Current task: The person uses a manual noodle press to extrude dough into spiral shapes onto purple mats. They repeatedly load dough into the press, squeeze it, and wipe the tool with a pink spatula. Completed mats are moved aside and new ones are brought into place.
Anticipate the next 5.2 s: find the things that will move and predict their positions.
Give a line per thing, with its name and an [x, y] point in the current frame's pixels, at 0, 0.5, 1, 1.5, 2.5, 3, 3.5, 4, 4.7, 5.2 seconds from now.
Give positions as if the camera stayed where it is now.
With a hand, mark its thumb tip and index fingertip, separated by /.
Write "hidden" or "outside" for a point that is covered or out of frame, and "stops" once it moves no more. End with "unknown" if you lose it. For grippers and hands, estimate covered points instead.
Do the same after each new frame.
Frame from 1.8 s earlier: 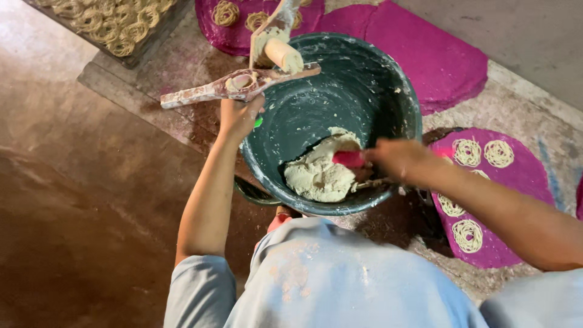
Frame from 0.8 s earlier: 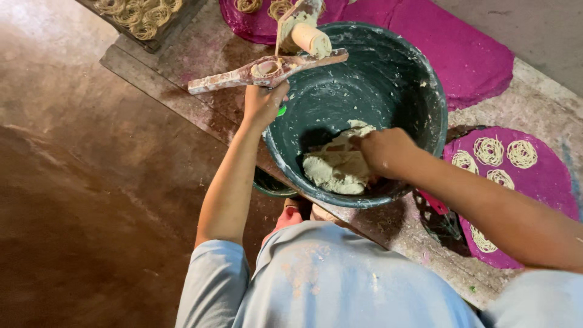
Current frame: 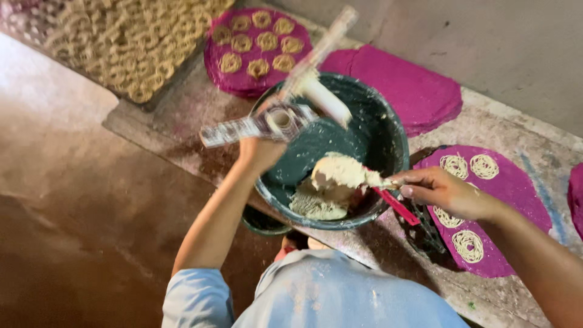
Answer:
wooden noodle press: [282, 118] [322, 173] [319, 163] [300, 138] [314, 166] [315, 158] [311, 135] [296, 119] [523, 290] [572, 278]
dough-covered wooden stick: [369, 180] [347, 169] [340, 167] [335, 158] [344, 173] [340, 167] [341, 157] [337, 195] [335, 202] [335, 202]
left hand: [296, 127]/[283, 99] [342, 193]/[339, 162] [323, 178]/[331, 145] [311, 146]/[302, 115] [325, 180]/[326, 145] [321, 172]/[317, 132] [320, 140]/[307, 93] [313, 138]/[314, 119] [505, 316]/[506, 286] [496, 263]/[513, 223]
right hand: [401, 191]/[385, 183] [359, 186]/[356, 180] [363, 174]/[358, 171] [355, 179]/[349, 156] [380, 182]/[375, 176] [372, 174]/[369, 169] [372, 184]/[363, 168] [366, 210]/[374, 174] outside outside/[561, 294]

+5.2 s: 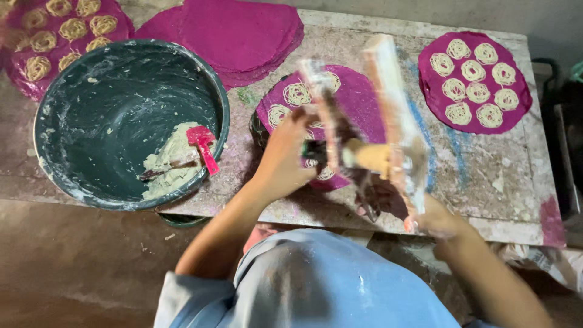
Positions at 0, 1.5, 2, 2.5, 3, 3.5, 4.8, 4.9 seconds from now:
wooden noodle press: [364, 155] [343, 116] [339, 110] [341, 106] [346, 106] [345, 146] [340, 142] [338, 141]
left hand: [310, 168]/[309, 124] [285, 73]/[296, 56] [281, 61]/[294, 53] [280, 53]/[298, 44] [302, 133]/[298, 113] [274, 92]/[298, 81] [296, 127]/[314, 135] [288, 132]/[299, 128]
right hand: [410, 226]/[377, 172] [387, 130]/[374, 156] [375, 125]/[371, 158] [379, 121]/[372, 151] [376, 122]/[365, 140] [384, 156]/[370, 185] [371, 152]/[366, 176] [372, 152]/[362, 170]

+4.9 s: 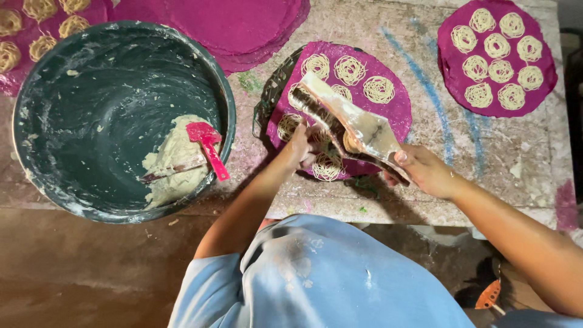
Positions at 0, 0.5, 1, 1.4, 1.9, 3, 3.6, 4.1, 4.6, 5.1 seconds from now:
wooden noodle press: [358, 135] [390, 146] [394, 134] [395, 135] [389, 123] [388, 87] [394, 83] [414, 92] [411, 116] [416, 116]
left hand: [299, 122]/[310, 116] [312, 84]/[348, 76] [325, 76]/[338, 87] [327, 75]/[340, 84] [342, 108]/[351, 111] [322, 30]/[341, 41] [339, 37]/[370, 47] [368, 79]/[369, 74] [368, 52]/[368, 70] [370, 56]/[370, 73]
right hand: [398, 150]/[382, 165] [436, 154]/[411, 180] [429, 146]/[425, 167] [430, 147]/[426, 170] [426, 141]/[412, 144] [418, 99]/[420, 103] [424, 95]/[416, 106] [450, 104]/[438, 128] [444, 125]/[436, 131] [448, 128]/[443, 134]

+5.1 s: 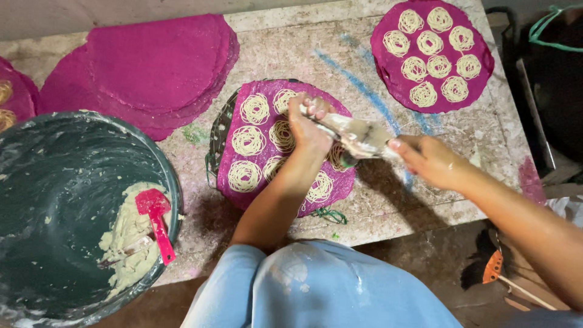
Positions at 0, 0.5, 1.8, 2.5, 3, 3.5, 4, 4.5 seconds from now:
wooden noodle press: [360, 138] [372, 124] [437, 162] [440, 159] [238, 223] [82, 326] [79, 295] [66, 286]
round purple mat: [159, 64] [159, 64] [159, 64] [159, 64] [159, 64] [159, 64] [142, 58] [232, 79]
left hand: [301, 90]/[305, 105] [326, 102]/[348, 116] [299, 156]/[298, 157] [301, 132]/[314, 121] [250, 233]/[239, 197] [101, 304]/[77, 302] [77, 280]/[56, 274] [109, 271]/[91, 265]
right hand: [392, 146]/[392, 148] [404, 132]/[407, 147] [453, 194]/[423, 188] [451, 200]/[424, 191] [300, 252]/[284, 225] [115, 85]/[117, 75] [115, 85]/[123, 84] [294, 128]/[291, 111]

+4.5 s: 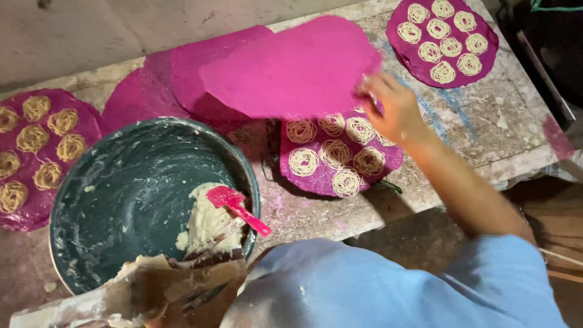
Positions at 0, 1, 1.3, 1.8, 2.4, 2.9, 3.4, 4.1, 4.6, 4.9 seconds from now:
wooden noodle press: [146, 292] [220, 218] [222, 284] [151, 263] [146, 229] [125, 242] [98, 244] [130, 204] [90, 245] [104, 239]
dough-covered wooden stick: [211, 244] [211, 244] [211, 244] hidden hidden [171, 166] [143, 171] [166, 166] [204, 220] [208, 219]
round purple mat: [291, 71] [335, 123] stops
left hand: [183, 273]/[163, 271] [252, 222]/[236, 202] [242, 293]/[236, 258] [137, 272]/[147, 252] [155, 243]/[160, 227] [133, 269]/[136, 240] [127, 253]/[130, 237] [161, 217]/[163, 210] [123, 236]/[107, 230] [124, 232]/[84, 224]
right hand: [365, 98]/[363, 82] [283, 226]/[269, 191] [262, 263]/[230, 239] [237, 200]/[229, 197] [227, 222]/[216, 218] [229, 141]/[215, 138] [205, 146]/[176, 139] [207, 162]/[195, 158] [257, 190]/[225, 197] [265, 186]/[233, 191]

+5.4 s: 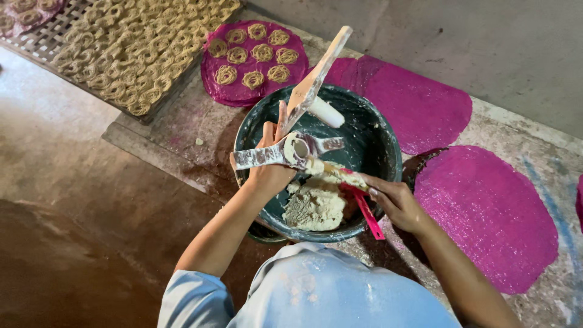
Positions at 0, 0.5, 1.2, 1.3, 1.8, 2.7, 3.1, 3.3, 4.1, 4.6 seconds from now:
wooden noodle press: [299, 149] [301, 151] [301, 159] [302, 165] [276, 168] [269, 162] [304, 178] [296, 175] [306, 173] [282, 150]
dough-covered wooden stick: [342, 175] [343, 158] [345, 153] [342, 159] [334, 197] [348, 212] [324, 178] [324, 187] [317, 176] [311, 165]
lump of pale dough: [315, 202] [315, 202] [315, 202] [315, 202] [315, 202] [311, 197] [306, 210] stops
left hand: [302, 153]/[278, 103] [301, 146]/[303, 121] [291, 146]/[285, 110] [292, 155]/[296, 124] [285, 167]/[278, 150] [285, 165]/[266, 135] [314, 194]/[318, 163] [305, 192]/[300, 164] [309, 192]/[312, 153] [297, 160]/[294, 136]
right hand: [372, 192]/[361, 173] [380, 178]/[368, 163] [373, 176]/[363, 169] [375, 171]/[365, 171] [363, 205]/[362, 198] [367, 219]/[358, 212] [346, 193]/[343, 185] [368, 196]/[355, 187] [339, 189]/[332, 180] [348, 200]/[333, 174]

